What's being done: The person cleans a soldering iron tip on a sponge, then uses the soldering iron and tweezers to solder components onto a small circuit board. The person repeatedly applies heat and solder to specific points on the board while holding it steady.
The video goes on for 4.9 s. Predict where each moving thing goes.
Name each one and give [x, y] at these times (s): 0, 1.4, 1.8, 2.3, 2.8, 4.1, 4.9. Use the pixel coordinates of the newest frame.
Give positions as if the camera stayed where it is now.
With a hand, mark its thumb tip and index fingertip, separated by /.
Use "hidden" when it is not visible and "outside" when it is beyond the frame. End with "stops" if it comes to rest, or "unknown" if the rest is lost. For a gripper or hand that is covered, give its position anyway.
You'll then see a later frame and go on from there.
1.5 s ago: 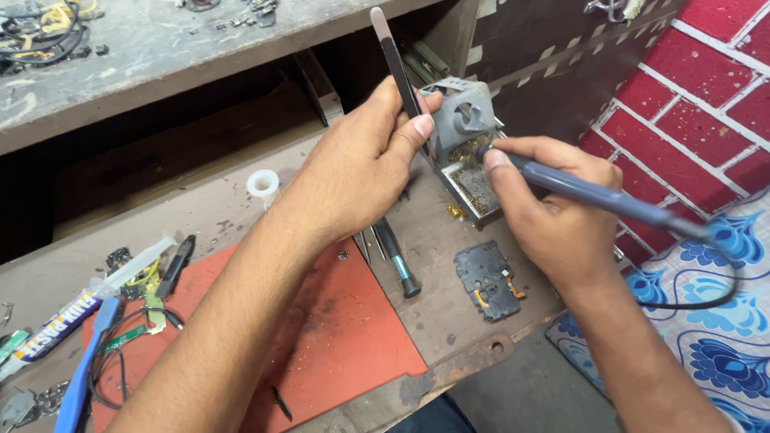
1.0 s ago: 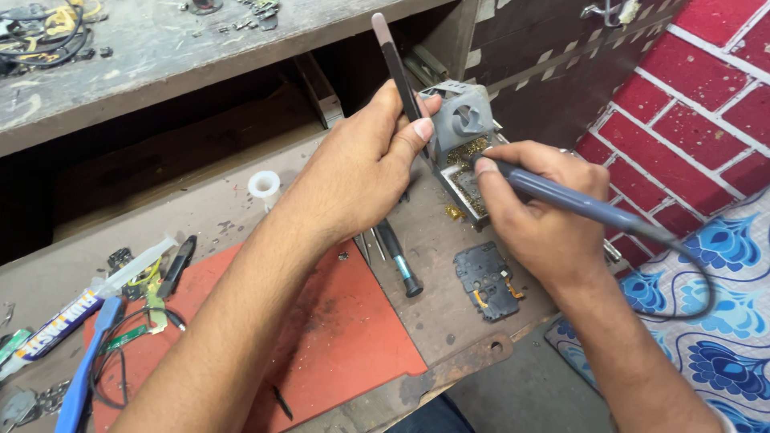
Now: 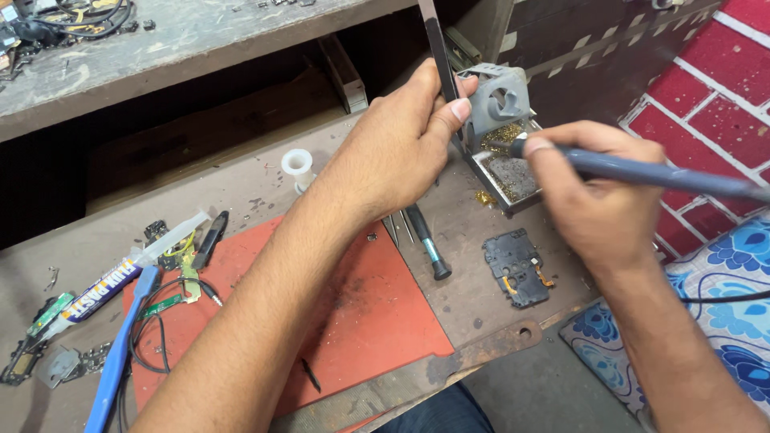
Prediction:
left hand: [463, 105]/[462, 72] [303, 224]/[299, 223] [308, 230]/[304, 229] [305, 216]/[293, 236] [311, 215]/[297, 236] [311, 215]/[299, 236] [303, 226]/[295, 242]
right hand: [535, 132]/[531, 129] [433, 215]/[421, 198] [422, 224]/[409, 208] [417, 227]/[405, 212] [413, 231]/[402, 217] [408, 232]/[398, 214] [397, 221]/[390, 197]

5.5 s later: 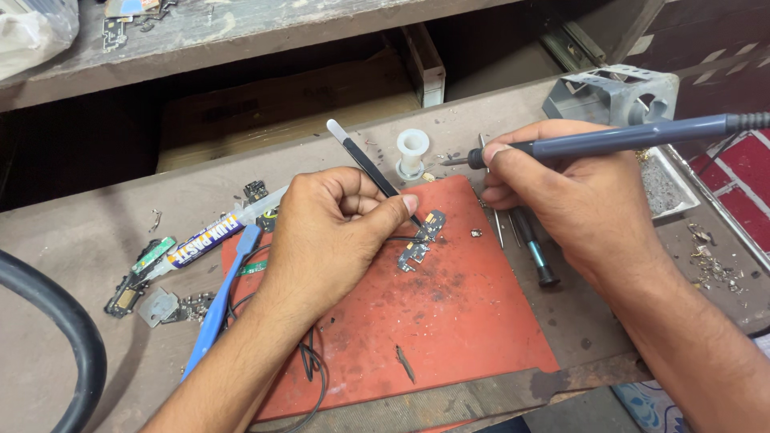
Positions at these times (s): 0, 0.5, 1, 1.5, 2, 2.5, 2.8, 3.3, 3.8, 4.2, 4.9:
left hand: [409, 201]/[396, 217] [407, 202]/[395, 219] [407, 203]/[395, 220] [408, 205]/[393, 221] [412, 209]/[391, 229] stops
right hand: [498, 149]/[492, 150] [490, 151]/[485, 150] [490, 155]/[483, 152] [526, 166]/[514, 152] [514, 259]/[500, 222] [488, 282]/[486, 257] [479, 282]/[483, 261] [478, 294]/[480, 265] [476, 293]/[475, 265] [480, 290]/[481, 261] [478, 292]/[479, 260]

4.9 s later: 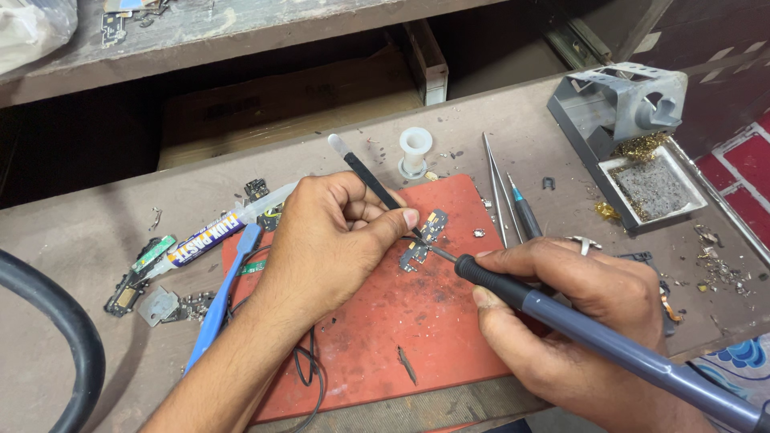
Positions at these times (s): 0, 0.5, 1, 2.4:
right hand: [484, 293]/[484, 261] [484, 293]/[483, 265] [480, 293]/[480, 265] [499, 279]/[500, 253]

